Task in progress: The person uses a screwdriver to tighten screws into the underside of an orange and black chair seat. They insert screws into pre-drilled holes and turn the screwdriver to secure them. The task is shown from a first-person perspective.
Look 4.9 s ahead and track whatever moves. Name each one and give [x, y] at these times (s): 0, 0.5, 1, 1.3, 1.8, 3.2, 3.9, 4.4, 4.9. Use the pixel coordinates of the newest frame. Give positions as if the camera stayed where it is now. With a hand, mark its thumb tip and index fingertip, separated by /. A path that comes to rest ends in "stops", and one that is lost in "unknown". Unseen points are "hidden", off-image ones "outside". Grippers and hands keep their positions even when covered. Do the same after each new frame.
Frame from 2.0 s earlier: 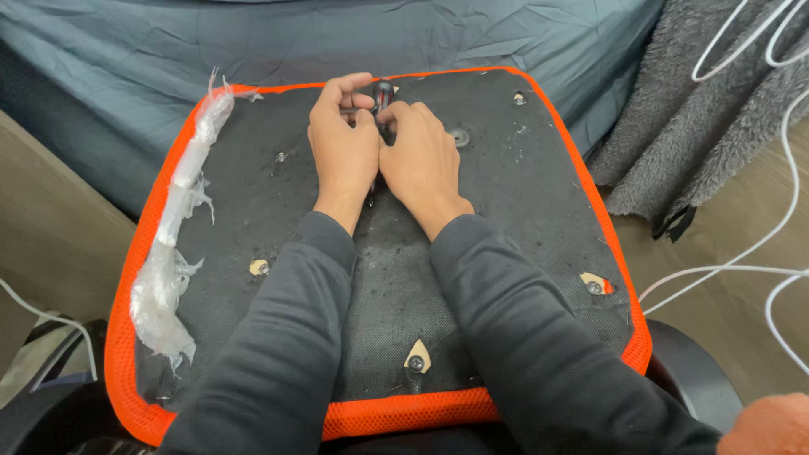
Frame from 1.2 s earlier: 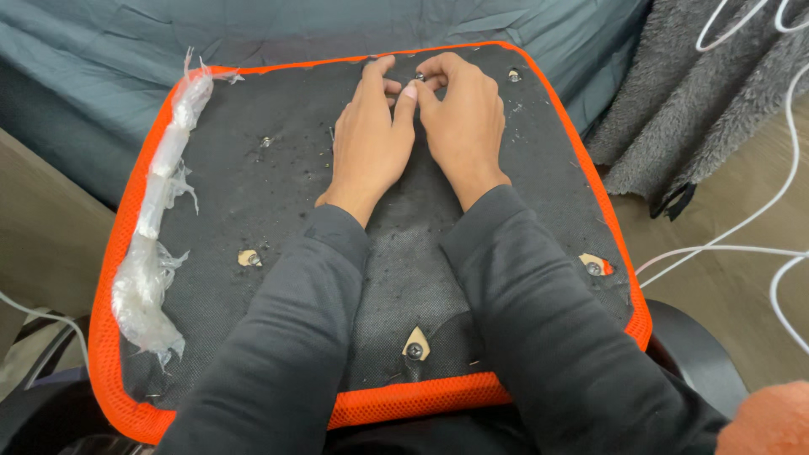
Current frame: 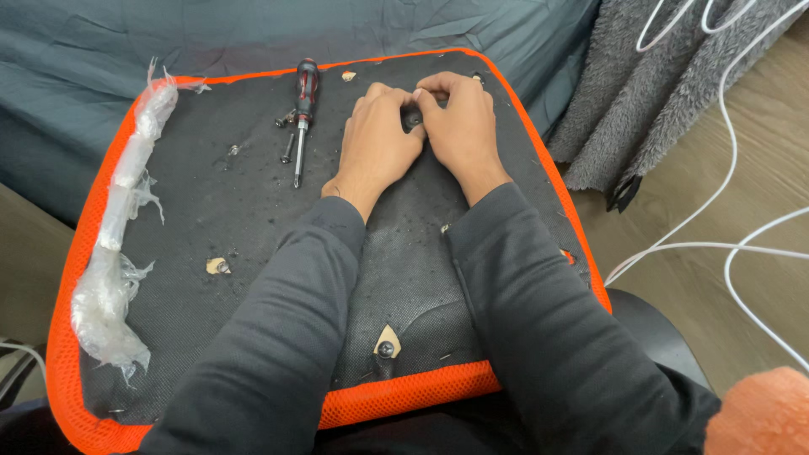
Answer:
small dark screw: [413, 101] [410, 108] [405, 111] [399, 109] [413, 109] [411, 111] stops
right hand: [421, 91]/[423, 86] [414, 109]/[419, 100] [409, 114]/[415, 105] [404, 108]/[415, 106] [418, 107]/[423, 105] [413, 110]/[419, 104] [410, 107]/[418, 102] [407, 112]/[416, 108] [405, 114]/[414, 107]

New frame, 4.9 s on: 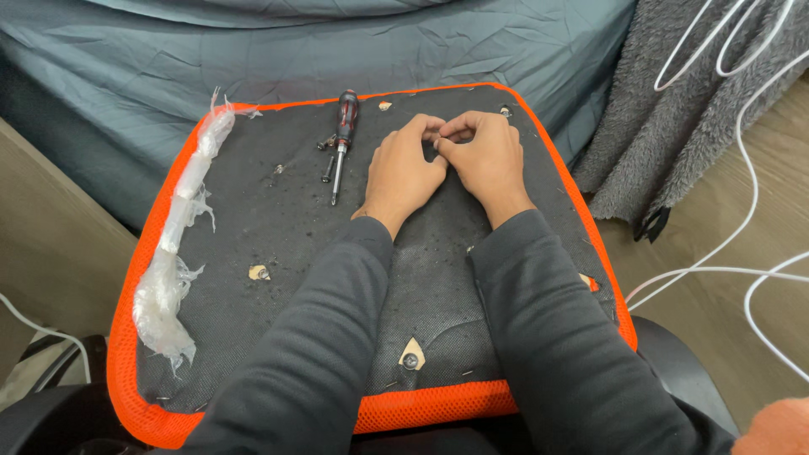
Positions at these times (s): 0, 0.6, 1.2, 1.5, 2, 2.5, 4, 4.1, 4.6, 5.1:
right hand: [436, 140]/[446, 134] [439, 143]/[445, 139] [438, 139]/[443, 136] [443, 137]/[445, 131] [442, 140]/[445, 132] [440, 139]/[447, 133] [450, 133]/[449, 117] [440, 133]/[449, 122] [450, 140]/[452, 131] [443, 140]/[448, 125]

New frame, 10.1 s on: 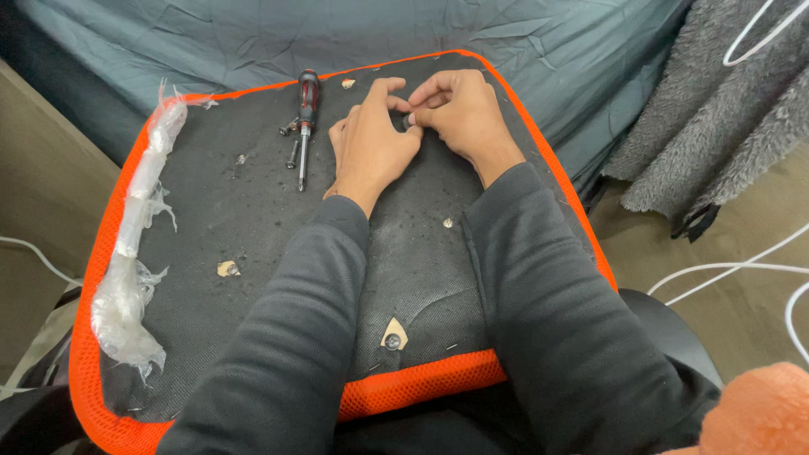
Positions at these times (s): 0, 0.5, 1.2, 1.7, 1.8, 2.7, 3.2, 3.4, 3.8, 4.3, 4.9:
red and black screwdriver: [306, 125] [306, 125] [306, 125] [306, 125] [306, 125] [310, 110] [362, 64] [403, 48] [416, 43] [439, 18] [422, 20]
left hand: [418, 129]/[400, 82] [423, 122]/[407, 108] [416, 120]/[408, 121] [420, 119]/[412, 120] [417, 121]/[413, 117] [316, 120]/[301, 89] [368, 71]/[341, 26] [409, 55]/[384, 19] [419, 64]/[396, 18] [418, 128]/[409, 110] [420, 125]/[407, 111]
right hand: [414, 114]/[413, 101] [438, 99]/[429, 88] [419, 129]/[419, 100] [433, 96]/[429, 84] [433, 98]/[430, 87] [425, 101]/[424, 96] [421, 72]/[419, 74] [421, 48]/[409, 58] [423, 35]/[435, 21] [447, 0]/outside [424, 6]/outside

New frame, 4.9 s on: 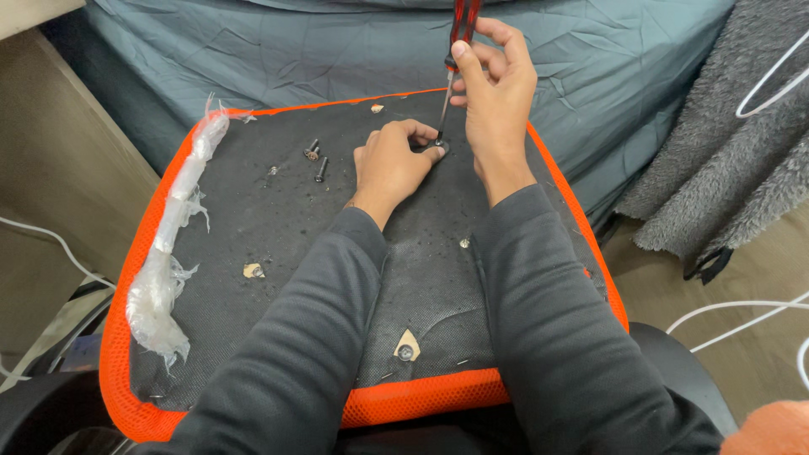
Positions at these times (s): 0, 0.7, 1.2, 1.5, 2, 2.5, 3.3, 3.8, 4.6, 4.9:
red and black screwdriver: [454, 58] [446, 62] [445, 65] [441, 72] [439, 70] [422, 81] [449, 79] [449, 77] [457, 76] [457, 77]
left hand: [443, 151]/[431, 137] [445, 132]/[440, 128] [440, 134]/[442, 125] [443, 137]/[443, 128] [443, 138]/[440, 129] [442, 125]/[434, 117] [455, 128]/[451, 123] [448, 136]/[444, 132] [462, 161]/[441, 144] [456, 161]/[446, 145]
right hand: [457, 46]/[474, 22] [439, 60]/[460, 32] [437, 85]/[444, 69] [434, 87]/[442, 65] [430, 74]/[442, 50] [411, 83]/[429, 60] [438, 77]/[457, 53] [435, 71]/[467, 43] [438, 74]/[465, 38] [439, 80]/[468, 40]

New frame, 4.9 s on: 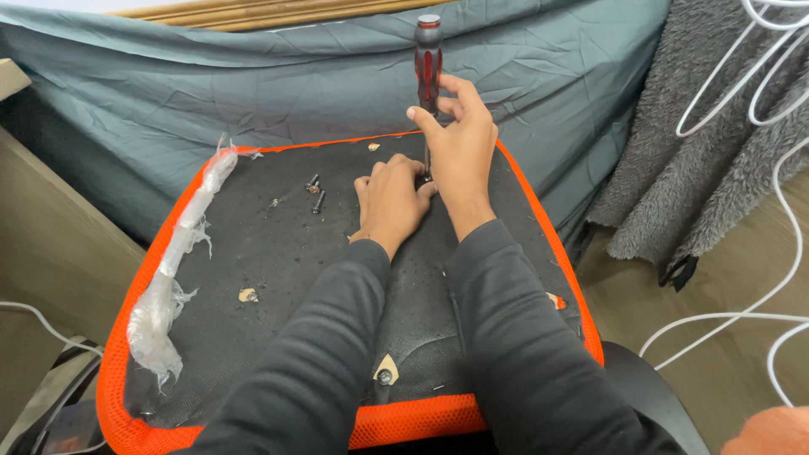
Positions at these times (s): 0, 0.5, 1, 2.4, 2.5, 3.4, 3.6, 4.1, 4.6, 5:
left hand: [436, 187]/[426, 174] [429, 183]/[422, 173] [407, 179]/[417, 164] [426, 128]/[431, 121] [410, 116]/[418, 103] [428, 71]/[418, 49] [425, 89]/[412, 70] [427, 88]/[414, 65] [439, 85]/[424, 74] [439, 89]/[419, 81]
right hand: [413, 115]/[436, 82] [419, 109]/[441, 83] [419, 110]/[433, 79] [415, 105]/[428, 74] [411, 109]/[427, 78] [421, 108]/[426, 85] [418, 109]/[424, 92] [415, 107]/[424, 80] [422, 99]/[429, 83] [424, 105]/[429, 96]

